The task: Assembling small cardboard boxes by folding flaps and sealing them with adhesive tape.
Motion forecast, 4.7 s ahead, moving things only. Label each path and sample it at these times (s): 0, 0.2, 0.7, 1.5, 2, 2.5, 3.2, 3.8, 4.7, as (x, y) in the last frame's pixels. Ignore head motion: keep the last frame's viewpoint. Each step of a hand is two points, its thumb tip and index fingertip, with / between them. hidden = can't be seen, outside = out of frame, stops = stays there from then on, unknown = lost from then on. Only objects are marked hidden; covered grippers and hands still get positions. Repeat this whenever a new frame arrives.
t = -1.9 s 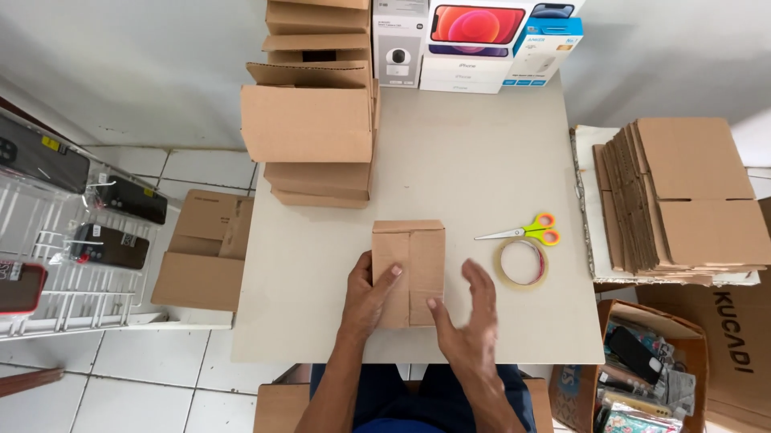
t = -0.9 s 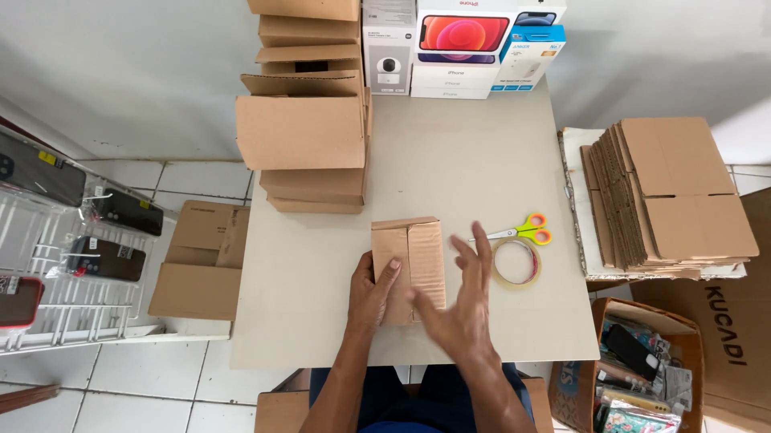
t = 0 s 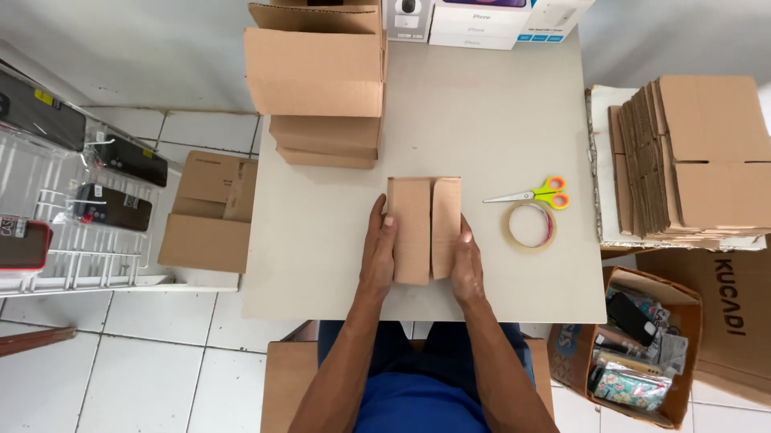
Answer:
small cardboard box: (424, 230) (424, 217) (417, 216) (433, 215) (425, 219) (432, 231) (433, 223) (431, 221) (432, 212)
left hand: (393, 208)/(383, 196) (387, 211)/(383, 198) (388, 214)/(384, 189) (404, 186)/(393, 180) (410, 194)/(443, 199) (417, 233)/(381, 217) (446, 261)/(411, 214) (451, 256)/(409, 213) (457, 244)/(440, 214)
right hand: (468, 223)/(449, 198) (482, 239)/(459, 207) (467, 255)/(460, 218) (455, 175)/(427, 191) (446, 169)/(454, 199) (440, 217)/(428, 192) (446, 263)/(435, 228) (473, 274)/(462, 245) (516, 251)/(514, 240)

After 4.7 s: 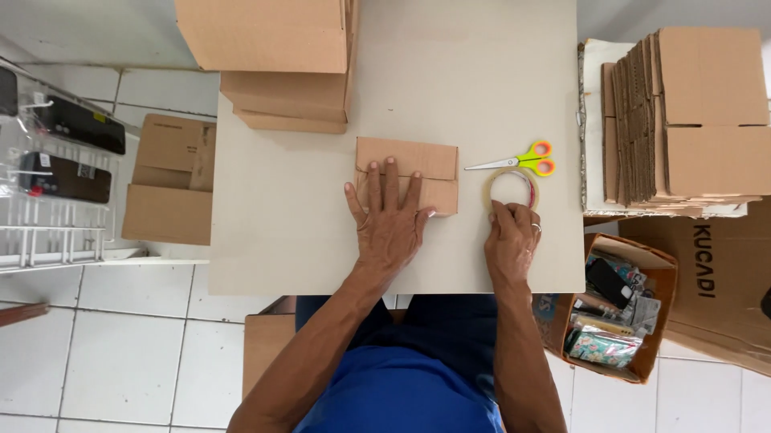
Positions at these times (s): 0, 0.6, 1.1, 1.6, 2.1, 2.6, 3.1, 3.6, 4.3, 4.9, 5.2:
roll of clear tape: (511, 192) (488, 225) (490, 242) (493, 244) (482, 245) (476, 248) (448, 247) (427, 234) (412, 238) (404, 238) (405, 242)
left hand: (435, 210)/(417, 177) (430, 192)/(413, 160) (485, 239)/(490, 205) (470, 231)/(475, 231) (460, 236)/(467, 229) (455, 235)/(461, 222) (475, 285)/(452, 197) (454, 275)/(442, 199) (441, 272)/(441, 208) (430, 271)/(444, 214) (431, 274)/(445, 217)
right hand: (497, 215)/(495, 204) (484, 264)/(485, 253) (490, 285)/(490, 279) (482, 277)/(476, 273) (475, 277)/(466, 271) (468, 278)/(462, 272) (499, 277)/(495, 249) (459, 265)/(460, 249) (441, 262)/(442, 267) (430, 268)/(432, 267) (435, 269)/(441, 252)

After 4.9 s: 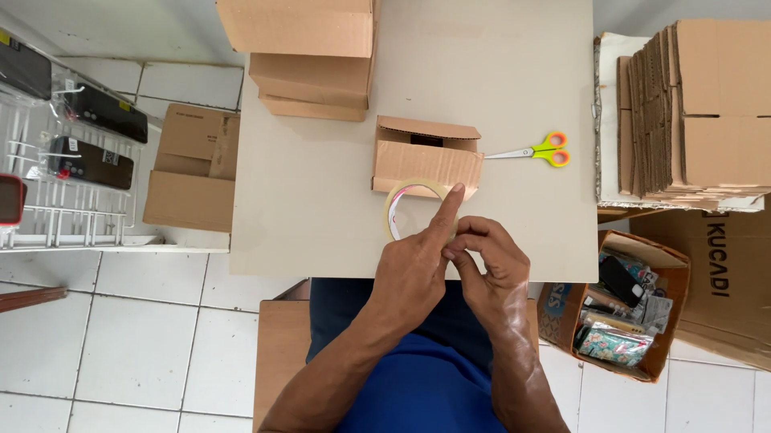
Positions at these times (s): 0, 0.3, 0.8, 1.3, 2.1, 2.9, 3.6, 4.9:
roll of clear tape: (419, 214) (420, 218) (416, 219) (414, 222) (412, 220) (414, 230) (407, 231) (408, 227)
left hand: (444, 247)/(459, 188) (444, 250)/(460, 191) (442, 252)/(457, 193) (445, 251)/(459, 194) (435, 253)/(449, 195) (442, 257)/(447, 201) (438, 253)/(455, 215) (434, 248)/(453, 201)
right hand: (444, 244)/(446, 242) (448, 245)/(455, 228) (445, 247)/(446, 244) (441, 246)/(445, 236) (439, 251)/(439, 248) (454, 244)/(450, 253) (447, 250)/(447, 248) (448, 250)/(447, 238)

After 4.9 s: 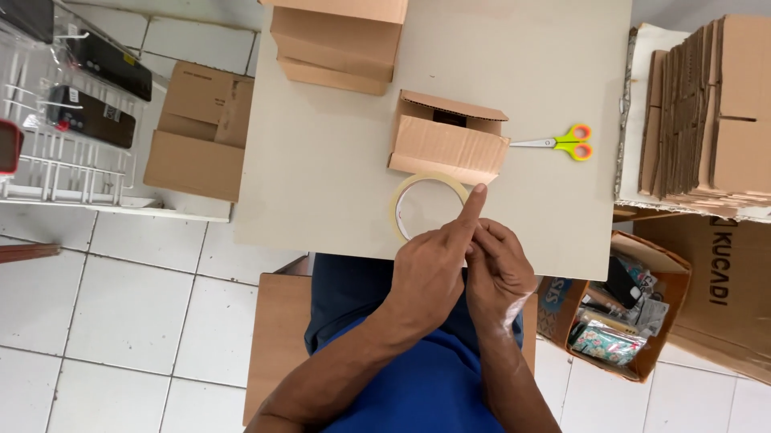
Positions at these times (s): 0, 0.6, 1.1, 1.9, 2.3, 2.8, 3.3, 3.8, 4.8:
roll of clear tape: (430, 210) (441, 222) (457, 249) (434, 273) (426, 297) (442, 253) (439, 271) (426, 284) (417, 287)
left hand: (456, 235)/(484, 187) (470, 252)/(486, 212) (466, 299)/(476, 223) (461, 272)/(463, 237) (452, 266)/(454, 269) (448, 226)/(450, 224) (455, 236)/(460, 232) (455, 247)/(462, 249) (441, 280)/(442, 251)
right hand: (468, 238)/(469, 226) (482, 232)/(476, 242) (480, 236)/(477, 246) (474, 227)/(472, 235) (503, 210)/(501, 216) (431, 285)/(442, 218) (480, 254)/(472, 225) (461, 245)/(456, 243) (462, 232)/(456, 230)

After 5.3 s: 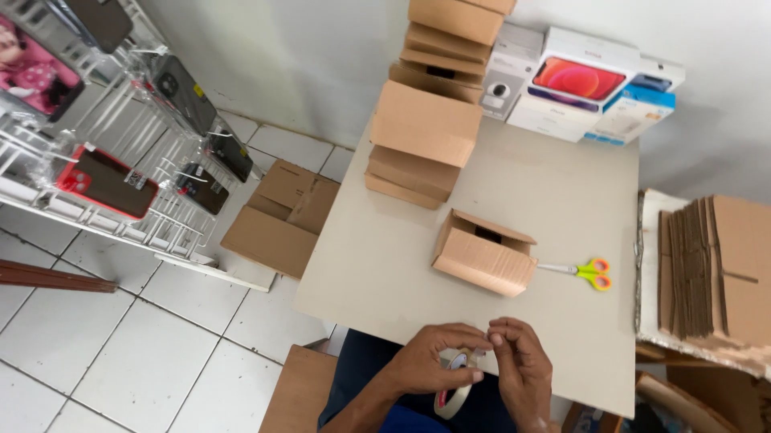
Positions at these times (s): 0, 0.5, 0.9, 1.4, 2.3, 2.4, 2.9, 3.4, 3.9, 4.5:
roll of clear tape: (453, 384) (468, 384) (494, 359) (508, 363) (455, 344) (453, 342) (456, 343) (460, 341) (463, 344) (475, 342)
yellow-green and orange scissors: (578, 271) (582, 271) (585, 286) (581, 294) (551, 368) (548, 365) (535, 360) (533, 353) (546, 365) (574, 309)
left hand: (481, 373)/(495, 348) (485, 374)/(501, 343) (515, 385)/(525, 318) (526, 365)/(541, 319) (477, 317)/(497, 301) (475, 315)/(494, 299) (475, 317)/(493, 298) (481, 320)/(501, 303) (487, 324)/(507, 303) (499, 331)/(513, 305)
right hand: (497, 337)/(490, 337) (600, 291)/(595, 263) (599, 309)/(592, 299) (590, 316)/(595, 299) (566, 409)/(546, 359) (565, 401)/(544, 356) (556, 390)/(533, 356) (553, 379)/(530, 352) (566, 385)/(546, 361) (584, 333)/(587, 326)

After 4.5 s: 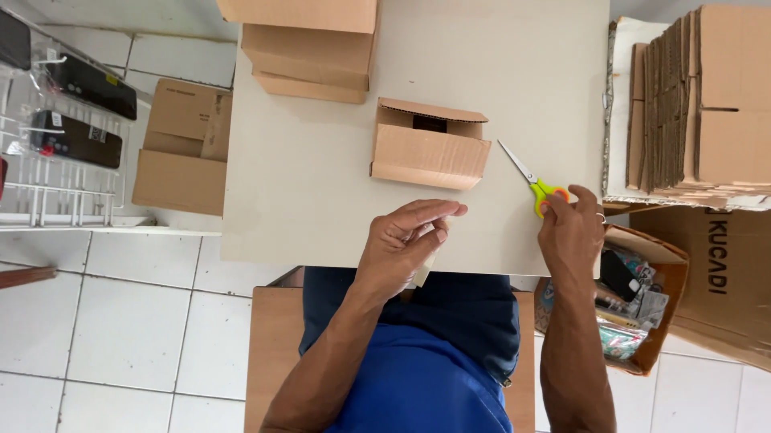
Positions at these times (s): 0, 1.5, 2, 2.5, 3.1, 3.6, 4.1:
roll of clear tape: (423, 256) (482, 267) (503, 240) stops
small strip of clear tape: (453, 216) (470, 222) (449, 210) (460, 215) (489, 230) (454, 118) (465, 123)
left hand: (448, 238)/(458, 207) (440, 238)/(479, 230) (434, 250)/(433, 190) (451, 261)/(441, 198) (398, 229)/(392, 184) (420, 163)/(421, 132) (421, 189)/(423, 147)
right hand: (547, 207)/(550, 199) (503, 247)/(485, 240) (525, 226)/(533, 215) (471, 236)/(459, 220) (488, 229)/(485, 227) (448, 158)/(462, 125) (450, 151)/(461, 129)

